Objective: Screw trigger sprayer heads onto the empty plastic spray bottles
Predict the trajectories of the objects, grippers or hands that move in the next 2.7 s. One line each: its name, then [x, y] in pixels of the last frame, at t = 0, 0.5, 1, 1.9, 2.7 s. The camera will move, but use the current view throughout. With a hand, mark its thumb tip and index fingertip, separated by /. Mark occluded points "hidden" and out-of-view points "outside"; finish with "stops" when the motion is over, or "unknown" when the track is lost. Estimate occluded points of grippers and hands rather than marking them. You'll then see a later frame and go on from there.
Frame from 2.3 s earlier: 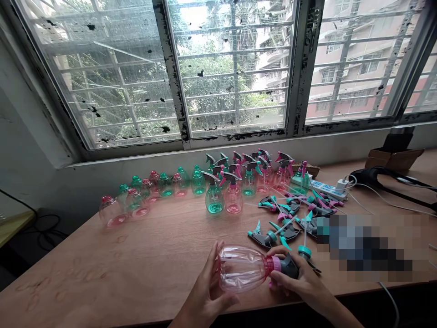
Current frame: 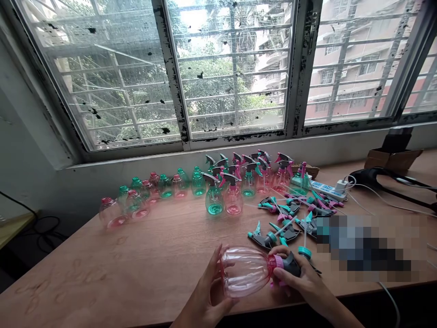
right hand: [273, 267]/[271, 258] [273, 269]/[271, 259] [272, 270]/[270, 260] [272, 269]/[270, 262] [273, 269]/[272, 271]

